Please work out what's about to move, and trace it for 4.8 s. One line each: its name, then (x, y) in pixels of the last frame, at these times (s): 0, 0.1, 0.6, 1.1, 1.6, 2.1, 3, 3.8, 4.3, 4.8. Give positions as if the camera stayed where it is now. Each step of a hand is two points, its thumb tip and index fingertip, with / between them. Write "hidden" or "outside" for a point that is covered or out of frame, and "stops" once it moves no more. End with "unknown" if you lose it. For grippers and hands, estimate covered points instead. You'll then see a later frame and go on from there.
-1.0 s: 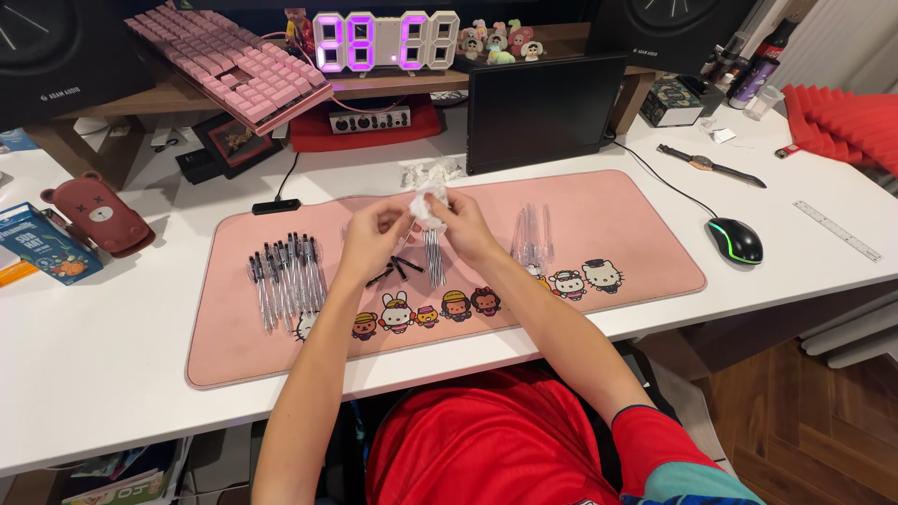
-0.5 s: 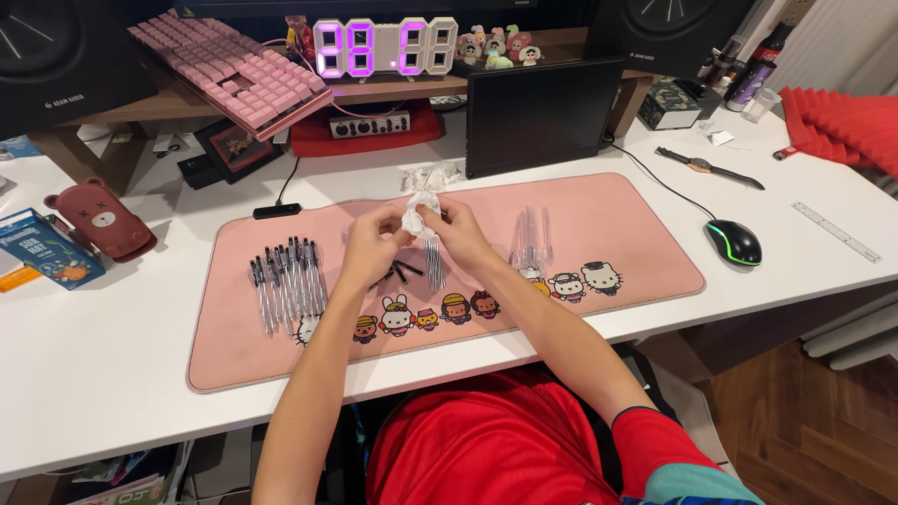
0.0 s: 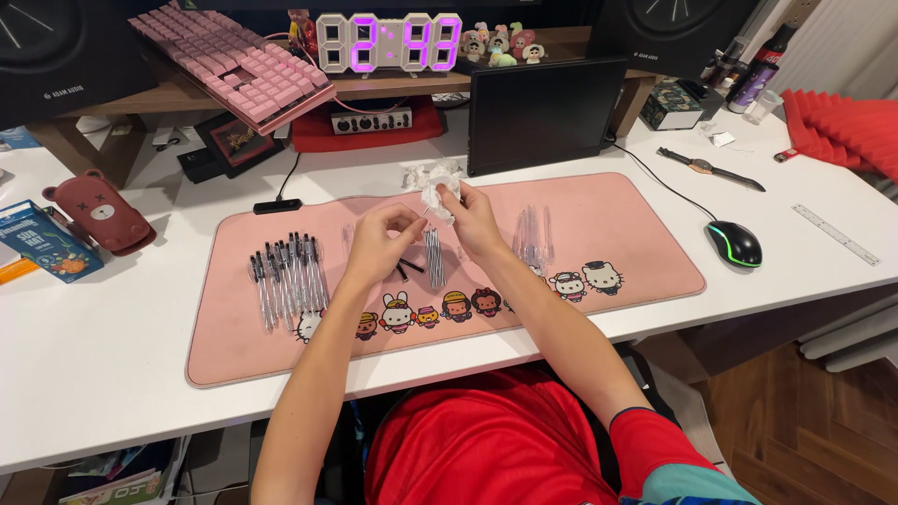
crumpled white tissue: (439, 195) (444, 188) (434, 153) (424, 164) stops
thin pen refill: (422, 217) (426, 212) (372, 168) (402, 204) (438, 202) (449, 195) (465, 182) (457, 183) (454, 188) (426, 210)
clear pen barrel: hidden hidden hidden hidden hidden hidden (397, 216) (406, 244) stops
left hand: (426, 222)/(426, 223) (425, 223)/(425, 225) (375, 193)/(379, 199) (400, 213)/(404, 214) (365, 209)/(364, 211) (352, 240)/(344, 233) (388, 214)/(402, 194) (416, 227)/(430, 226) (419, 227)/(432, 226) (414, 223)/(427, 220)
right hand: (439, 187)/(434, 182) (443, 180)/(438, 178) (435, 158)/(452, 145) (429, 176)/(420, 171) (457, 175)/(448, 178) (461, 174)/(451, 172) (481, 161)/(488, 144) (481, 162)/(492, 147) (475, 164)/(487, 149) (439, 188)/(442, 180)

